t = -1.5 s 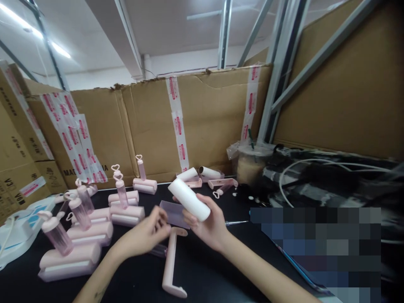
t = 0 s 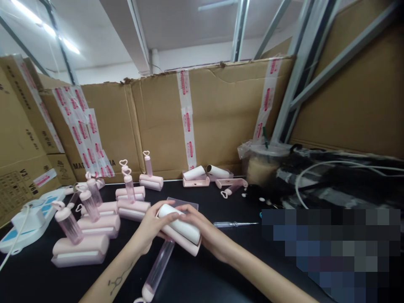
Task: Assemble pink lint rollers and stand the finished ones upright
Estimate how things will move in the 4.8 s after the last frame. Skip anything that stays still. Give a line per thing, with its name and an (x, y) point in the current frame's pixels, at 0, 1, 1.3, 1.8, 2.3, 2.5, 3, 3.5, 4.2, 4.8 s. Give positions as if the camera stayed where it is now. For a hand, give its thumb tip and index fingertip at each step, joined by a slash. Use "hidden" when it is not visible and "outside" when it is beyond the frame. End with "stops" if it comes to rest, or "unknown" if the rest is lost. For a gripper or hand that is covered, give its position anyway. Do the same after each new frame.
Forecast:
pink lint roller frame with handle: (179, 240) (178, 232) (175, 228) (174, 199) (185, 199) (187, 208) (183, 214) (158, 187) stops
white adhesive roll: (179, 224) (177, 217) (172, 215) (174, 206) (186, 210) (187, 217) (184, 225) (159, 194) stops
clear purple roller cover: (188, 205) (188, 205) (188, 205) (185, 218) (188, 220) (188, 220) (184, 228) (159, 198) stops
pink lint roller frame: (196, 182) (196, 182) (196, 182) (196, 182) (196, 182) (196, 182) (196, 182) (196, 182) (194, 202) (214, 212)
clear purple roller cover: hidden hidden hidden hidden hidden hidden hidden hidden (184, 192) (189, 210)
left hand: (176, 211)/(171, 203) (168, 207)/(168, 206) (166, 204)/(164, 203) (158, 195)/(173, 197) (174, 220)/(169, 226) (178, 220)/(168, 202) (178, 224)/(169, 197) (172, 216)/(172, 202) (173, 218)/(175, 205) (180, 228)/(183, 213)
right hand: (184, 210)/(178, 211) (187, 209)/(195, 223) (193, 206)/(202, 222) (188, 206)/(179, 196) (183, 193)/(186, 197) (183, 200)/(186, 203) (193, 228)/(182, 205) (169, 195)/(168, 178) (191, 191)/(190, 190) (216, 185)/(216, 181)

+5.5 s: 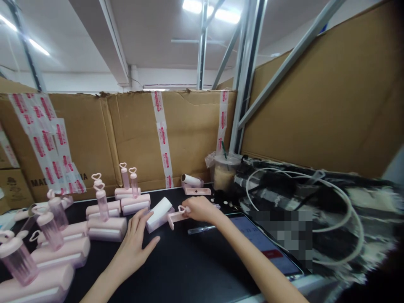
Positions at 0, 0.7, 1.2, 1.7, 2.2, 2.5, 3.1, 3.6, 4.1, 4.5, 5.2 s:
pink lint roller frame: (177, 216) (143, 231) (135, 237) (136, 241) (147, 252) (138, 218) (142, 243) (133, 254) (137, 261) stops
white adhesive roll: (159, 212) (159, 212) (159, 212) (159, 212) (159, 212) (159, 212) (157, 212) (161, 197) (137, 219) (124, 217) (127, 229)
clear pink handle with heart loop: (187, 210) (176, 223) (160, 226) (164, 234) (175, 257) (161, 249) (125, 273) (102, 289) (107, 280) stops
round pink end cap: hidden hidden hidden hidden hidden hidden hidden (151, 222) hidden hidden (132, 211)
left hand: (152, 234)/(152, 214) (140, 212)/(149, 215) (131, 212)/(147, 227) (135, 217)/(146, 231) (153, 237)/(156, 234) (138, 224)/(155, 213) (153, 243)/(145, 254) (140, 258)/(132, 253) (134, 213)/(130, 207) (121, 206)/(117, 200) (139, 217)/(134, 206)
right hand: (185, 213)/(188, 214) (179, 198)/(168, 202) (165, 230)/(158, 224) (162, 237)/(154, 233) (173, 247)/(159, 220) (159, 231)/(158, 203) (162, 215)/(159, 200) (165, 200)/(168, 188) (149, 208)/(148, 207) (150, 223)/(154, 215) (145, 218)/(139, 213)

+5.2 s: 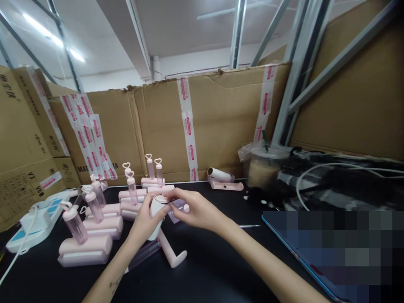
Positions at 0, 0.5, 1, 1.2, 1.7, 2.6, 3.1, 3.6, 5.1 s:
pink lint roller frame: (167, 247) (167, 247) (167, 247) (167, 247) (167, 247) (167, 247) (188, 229) (187, 232) (173, 227)
white adhesive roll: (157, 215) (151, 219) (151, 201) (153, 200) (161, 207) (193, 197) (199, 206) (190, 215) (172, 213)
clear pink handle with heart loop: (143, 255) (143, 255) (143, 255) (143, 255) (143, 255) (153, 253) (170, 256) (168, 258) (158, 261)
round pink end cap: (161, 199) (152, 199) (137, 188) hidden hidden (177, 182) hidden hidden hidden
round pink end cap: (186, 208) (186, 208) (174, 193) (170, 204) (169, 210) hidden hidden hidden hidden
left hand: (167, 206)/(162, 195) (153, 201)/(156, 200) (139, 189)/(146, 185) (143, 190)/(152, 187) (151, 194)/(157, 194) (158, 260)/(163, 209) (186, 243)/(174, 207) (169, 211)/(166, 208) (164, 206)/(163, 207)
right hand: (174, 207)/(168, 202) (182, 197)/(182, 194) (176, 193)/(176, 194) (174, 201)/(170, 195) (172, 205)/(170, 199) (197, 190)/(188, 192) (199, 195)/(193, 204) (187, 206)/(183, 210) (184, 204)/(190, 219)

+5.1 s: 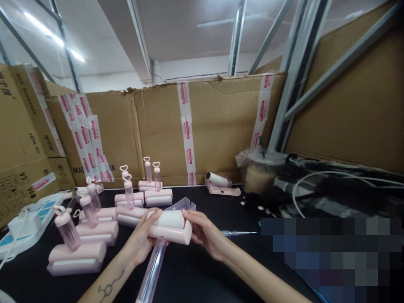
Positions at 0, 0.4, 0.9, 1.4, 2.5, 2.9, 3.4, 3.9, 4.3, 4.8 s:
pink lint roller frame: (170, 233) (160, 221) (187, 198) (184, 210) (183, 225) (192, 194) (181, 185) stops
white adhesive roll: (169, 219) (161, 207) (184, 206) (186, 219) (185, 235) (191, 202) (182, 191) stops
clear purple roller cover: (184, 205) (184, 205) (176, 217) (190, 238) (185, 241) (193, 207) (182, 195) stops
clear pink handle with heart loop: (153, 271) (160, 261) (222, 193) (210, 188) (185, 203) (193, 174) (180, 171) stops
pink lint roller frame: (225, 190) (225, 190) (225, 190) (225, 190) (225, 190) (225, 190) (225, 190) (218, 191) (224, 192) (213, 189)
white adhesive roll: (217, 179) (217, 179) (217, 179) (217, 179) (217, 179) (217, 179) (224, 179) (230, 178) (225, 176) (217, 176)
clear purple roller cover: (222, 185) (222, 185) (222, 185) (222, 185) (222, 185) hidden hidden hidden (223, 184) (205, 197)
left hand: (161, 211)/(160, 211) (152, 204)/(158, 203) (183, 227)/(165, 202) (178, 246)/(171, 210) (174, 241)/(173, 214) (179, 254)/(171, 219) (179, 263)/(175, 226) (179, 263)/(177, 229) (180, 268)/(178, 230) (182, 272)/(179, 229)
right hand: (182, 210)/(187, 225) (181, 241)/(167, 232) (198, 192)/(195, 189) (195, 194)/(194, 196) (176, 221)/(177, 213) (195, 205)/(193, 191) (192, 179)/(191, 174) (215, 190)/(215, 187) (222, 184)/(223, 179) (219, 184)/(215, 183)

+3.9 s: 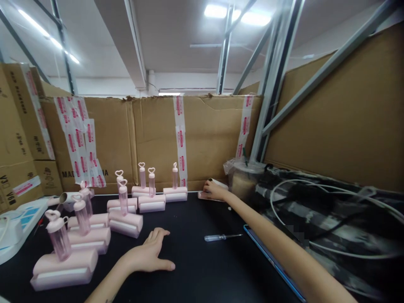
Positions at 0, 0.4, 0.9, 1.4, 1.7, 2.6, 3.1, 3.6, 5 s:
pink lint roller frame: (210, 196) (214, 197) (205, 194) (169, 239) (163, 248) (162, 245) (162, 243) (174, 241) (154, 231)
white adhesive roll: (219, 184) (215, 183) (208, 183) (172, 213) (174, 216) stops
clear purple roller cover: hidden (213, 190) (197, 202) (168, 225) (175, 227) (180, 224) stops
clear pink handle with heart loop: hidden hidden hidden hidden hidden (46, 218) hidden hidden (173, 228)
assembled pink lint roller: (64, 268) (64, 268) (64, 268) (64, 268) (64, 268) (102, 242) stops
left hand: (173, 266)/(171, 234) (174, 271)/(171, 234) (176, 275)/(172, 234) (174, 287)/(179, 284) (70, 297)/(75, 272) (108, 250)/(91, 221) (65, 214)/(74, 201) unknown
right hand: (205, 196)/(205, 192) (212, 190)/(213, 185) (210, 190)/(206, 189) (182, 226)/(174, 225) (173, 236)/(165, 223) (170, 250)/(166, 250) (172, 245)/(168, 247) (185, 225)/(180, 222) (177, 235)/(170, 223)

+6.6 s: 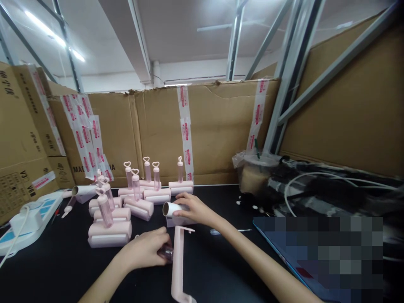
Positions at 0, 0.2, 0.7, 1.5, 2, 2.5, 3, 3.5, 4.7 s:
pink lint roller frame: (177, 263) (178, 259) (178, 259) (178, 259) (178, 259) (178, 259) (178, 259) (178, 259) (166, 219)
white adhesive roll: (175, 210) (181, 195) (154, 211) (158, 216) (152, 216) (147, 206) (157, 212) (163, 212) (173, 210)
clear pink handle with heart loop: (161, 251) (157, 249) (157, 249) (157, 249) (157, 249) (157, 249) (157, 249) (157, 249) (153, 239)
round pink end cap: hidden (177, 219) (177, 219) (162, 209) (152, 199) (132, 199) hidden hidden hidden
round pink end cap: hidden (187, 216) (187, 216) (187, 216) (187, 216) (178, 198) (170, 211) (180, 217) hidden
left hand: (166, 261)/(170, 251) (166, 277)/(168, 236) (159, 211)/(150, 203) (165, 223)/(157, 212) (157, 210)/(153, 195) (137, 197)/(135, 190) (149, 204)/(152, 201) unknown
right hand: (175, 213)/(173, 204) (180, 194)/(178, 191) (170, 210)/(176, 205) (164, 213)/(158, 203) (174, 194)/(170, 197) (178, 201)/(181, 202) (173, 206)/(172, 207) (173, 209)/(168, 205) (181, 203)/(181, 212)

